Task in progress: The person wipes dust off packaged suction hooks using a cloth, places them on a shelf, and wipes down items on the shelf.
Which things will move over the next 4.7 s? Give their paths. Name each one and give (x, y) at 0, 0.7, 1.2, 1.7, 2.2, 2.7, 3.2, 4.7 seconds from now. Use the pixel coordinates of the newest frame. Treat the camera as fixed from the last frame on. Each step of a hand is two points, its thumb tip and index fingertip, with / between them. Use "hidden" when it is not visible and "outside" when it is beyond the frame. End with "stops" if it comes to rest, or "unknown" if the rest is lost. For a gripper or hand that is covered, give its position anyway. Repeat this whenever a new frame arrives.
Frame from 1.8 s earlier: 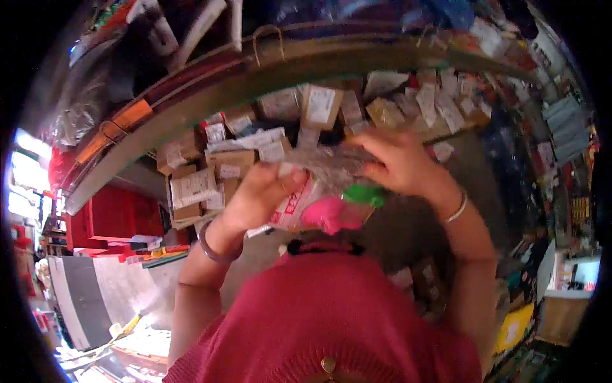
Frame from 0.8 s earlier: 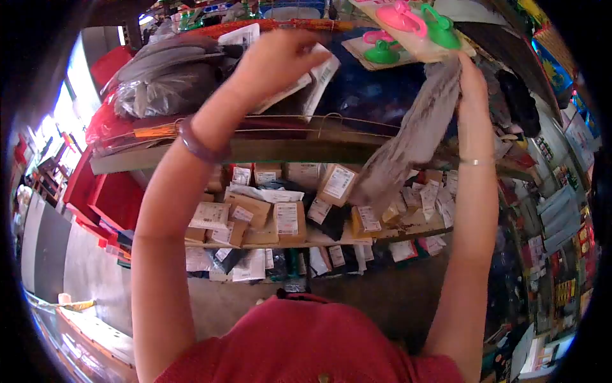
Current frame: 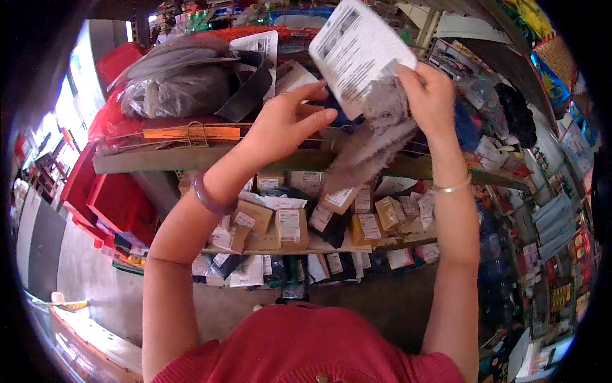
grey cloth: (378, 129) (392, 175) (392, 216) (382, 160) (354, 246) (413, 219) (351, 239) (364, 207)
pack of pink and green suction hooks: (404, 67) (377, 101) (377, 101) (377, 101) hidden hidden hidden hidden
yellowed pack of clear and blue suction hooks: (361, 56) (340, 152) (344, 180) (348, 178) (339, 174) (331, 172) (337, 171) (346, 174)
left hand: (331, 112)/(325, 88) (319, 158)/(339, 146) (326, 176)/(334, 166) (332, 191)/(344, 176) (310, 176)/(331, 167) (296, 162)/(315, 156) (310, 178)/(333, 167) (326, 190)/(339, 173)
right hand: (400, 68)/(408, 80) (405, 181)/(409, 161) (398, 186)/(396, 173) (371, 195)/(376, 173) (361, 238)/(357, 224) (426, 219)/(428, 205) (368, 238)/(366, 222) (364, 225)/(378, 196)

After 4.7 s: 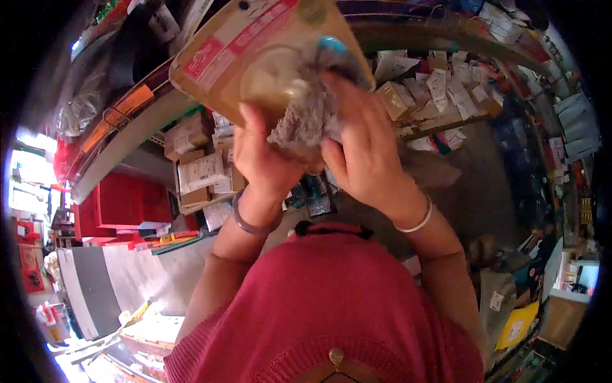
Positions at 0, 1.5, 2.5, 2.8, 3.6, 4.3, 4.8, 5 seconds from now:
grey cloth: (314, 107) (314, 117) (312, 104) (321, 137) (372, 66) (319, 168) (349, 159) (372, 120)
yellowed pack of clear and blue suction hooks: (273, 69) (332, 174) (317, 96) (332, 106) (330, 119) (293, 85) (277, 88) (275, 85)
left hand: (238, 107)/(264, 72) (329, 150)/(334, 128) (267, 116)/(302, 92) (258, 111)/(306, 92) (264, 85)/(302, 72) (213, 88)/(238, 59) (199, 95)/(221, 64) (204, 94)/(227, 65)
right hand: (328, 134)/(328, 84) (333, 119)/(318, 105) (325, 167)/(317, 141) (316, 194)/(309, 170) (408, 112)/(384, 83) (336, 195)/(318, 176) (368, 159)/(345, 139) (380, 156)/(355, 135)

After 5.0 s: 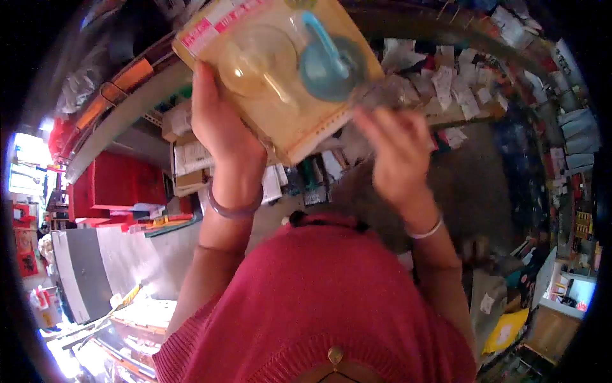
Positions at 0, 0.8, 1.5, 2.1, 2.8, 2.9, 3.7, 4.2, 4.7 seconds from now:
grey cloth: (378, 105) (445, 73) outside (408, 47) (360, 88) (408, 69) (343, 89) (359, 104) (355, 89)
yellowed pack of clear and blue suction hooks: (279, 62) outside hidden hidden hidden hidden hidden hidden hidden
pack of pink and green suction hooks with handwritten price: outside outside outside outside (279, 34) (286, 50) (351, 114) (340, 127) (329, 123)
left hand: (204, 67)/(231, 40) outside outside (172, 28)/(172, 2) (218, 55)/(233, 37) (239, 65)/(255, 52) (320, 116)/(326, 94) (311, 115)/(329, 96) (302, 105)/(319, 105)
right hand: (383, 143)/(359, 119) (517, 1)/outside unknown

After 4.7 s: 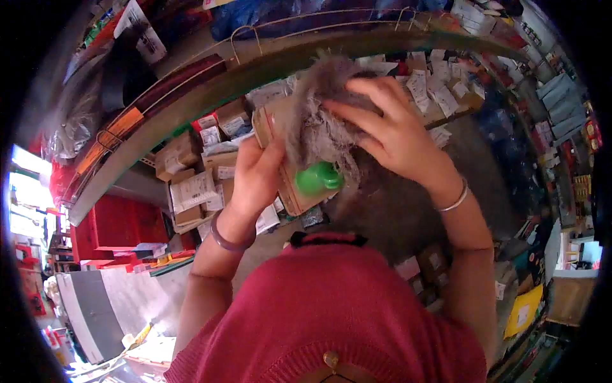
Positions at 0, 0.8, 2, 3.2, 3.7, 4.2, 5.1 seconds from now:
grey cloth: (323, 115) (324, 149) (451, 80) (331, 126) (313, 122) (302, 144) (324, 137)
pack of pink and green suction hooks with handwritten price: (308, 148) (317, 161) (288, 120) (264, 95) (264, 94) (231, 89) (220, 121)
left hand: (280, 137)/(296, 134) (292, 147)/(309, 139) (219, 129)/(219, 115) (197, 121)/(205, 103) (197, 121)/(205, 104) (195, 122)/(204, 106) (157, 132)/(184, 107)
right hand: (366, 126)/(339, 104) (346, 121)/(325, 104) (407, 85)/(397, 61) (336, 134)/(354, 78) (325, 129)/(315, 95) (286, 147)/(308, 85) (319, 139)/(317, 118)

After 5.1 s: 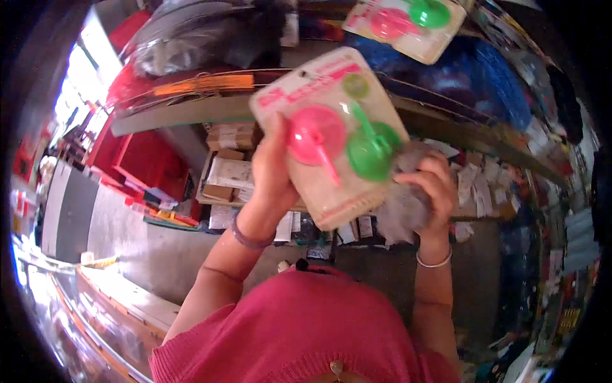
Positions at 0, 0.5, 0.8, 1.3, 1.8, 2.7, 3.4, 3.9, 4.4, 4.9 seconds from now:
grey cloth: (406, 196) (353, 192) (363, 195) (346, 228) (341, 231) (323, 216) (318, 150) (414, 192) (467, 175) (501, 81)
pack of pink and green suction hooks with handwritten price: (333, 139) (332, 115) (333, 123) (331, 117) (314, 112) (324, 116) (362, 110) (331, 163) (472, 60) outside
left hand: (277, 114)/(305, 107) (283, 120)/(302, 108) (286, 116)/(303, 103) (280, 115)/(297, 97) (265, 113)/(285, 97) (266, 121)/(301, 103) (303, 155)/(320, 129) (277, 162)/(305, 150) (293, 129)/(332, 90) (297, 34)/(320, 5)
right hand: (402, 196)/(408, 180) (367, 189)/(367, 153) (374, 205)/(364, 182) (345, 246)/(333, 227) (352, 236)/(344, 212) (338, 223)/(323, 196) (336, 163)/(324, 113) (425, 182)/(428, 154) (524, 97)/(507, 82) (496, 15)/(506, 21)

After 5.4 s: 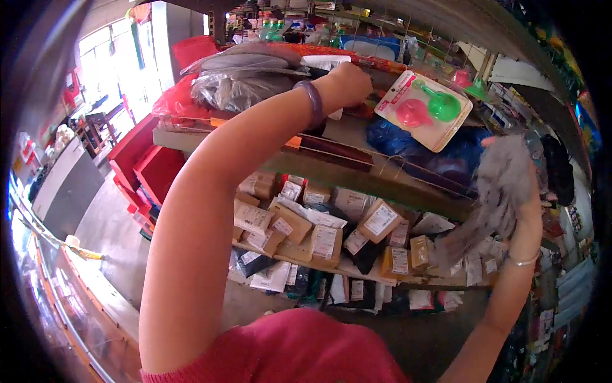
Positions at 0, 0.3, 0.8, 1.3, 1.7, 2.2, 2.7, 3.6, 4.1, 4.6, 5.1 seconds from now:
grey cloth: (497, 191) (452, 241) (428, 233) (358, 266) (425, 171) (356, 232) (363, 226) (359, 219) (377, 227) (384, 197) (386, 244)
pack of white and pink suction hooks: (327, 71) (331, 69) (343, 188) (320, 186) (340, 204) (351, 214) (348, 234) (357, 254) (345, 233) (348, 204) (342, 198)
left hand: (355, 94)/(352, 93) (341, 86)/(342, 82) (310, 169)/(309, 154) (288, 189)/(305, 180) (318, 204)/(332, 198) (336, 226)/(346, 222) (344, 234)/(348, 240) (354, 242)/(359, 234) (344, 231)/(349, 217) (325, 198)/(334, 191) (324, 191)/(335, 185)
right hand: (501, 156)/(489, 143) (485, 190)/(455, 186) (425, 214)/(412, 201) (362, 255)/(362, 235) (427, 157)/(451, 131) (373, 220)/(368, 203) (383, 211)/(375, 196) (371, 224)/(367, 216) (390, 222)/(386, 214) (405, 218)/(404, 204) (400, 228)/(398, 219)

